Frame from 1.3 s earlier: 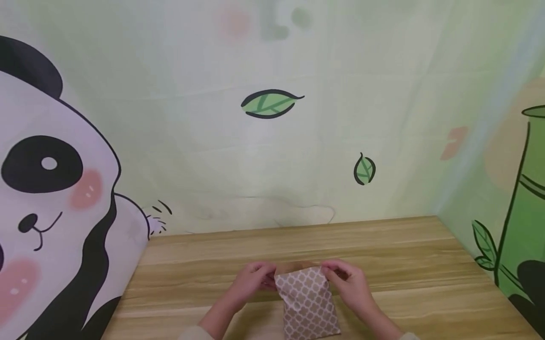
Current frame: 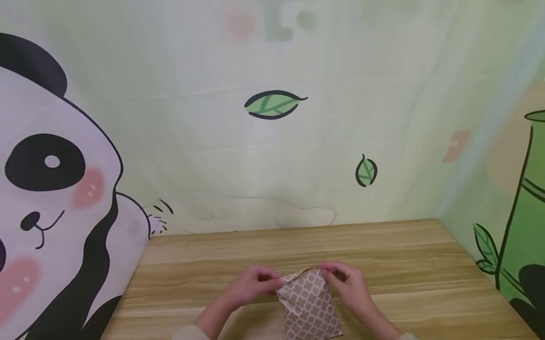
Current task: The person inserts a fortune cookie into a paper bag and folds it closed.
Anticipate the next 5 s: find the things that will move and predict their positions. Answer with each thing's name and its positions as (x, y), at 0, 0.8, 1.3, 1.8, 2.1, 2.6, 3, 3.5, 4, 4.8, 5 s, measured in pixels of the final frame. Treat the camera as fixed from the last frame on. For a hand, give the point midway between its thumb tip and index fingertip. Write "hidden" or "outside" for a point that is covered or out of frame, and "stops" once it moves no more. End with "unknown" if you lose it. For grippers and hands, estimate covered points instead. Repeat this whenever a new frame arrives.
brown and white patterned paper bag: (309, 306) (308, 309) (306, 313) (305, 314) (304, 312) (303, 312) (304, 311) (305, 311) (304, 312) (302, 309) (298, 309)
right hand: (314, 263) (311, 259) (311, 270) (312, 273) (310, 272) (309, 272) (306, 271) (300, 273) (293, 275) (305, 270) (308, 269)

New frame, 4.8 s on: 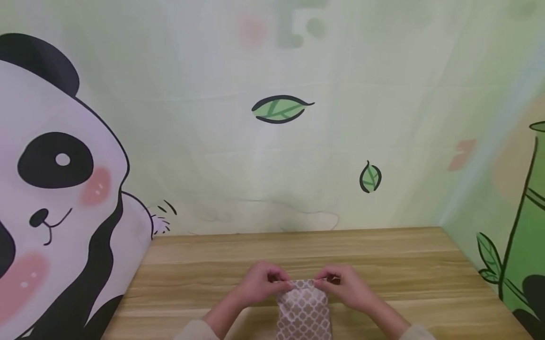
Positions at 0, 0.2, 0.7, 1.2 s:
left hand: (287, 277) (285, 276) (282, 277) (277, 280)

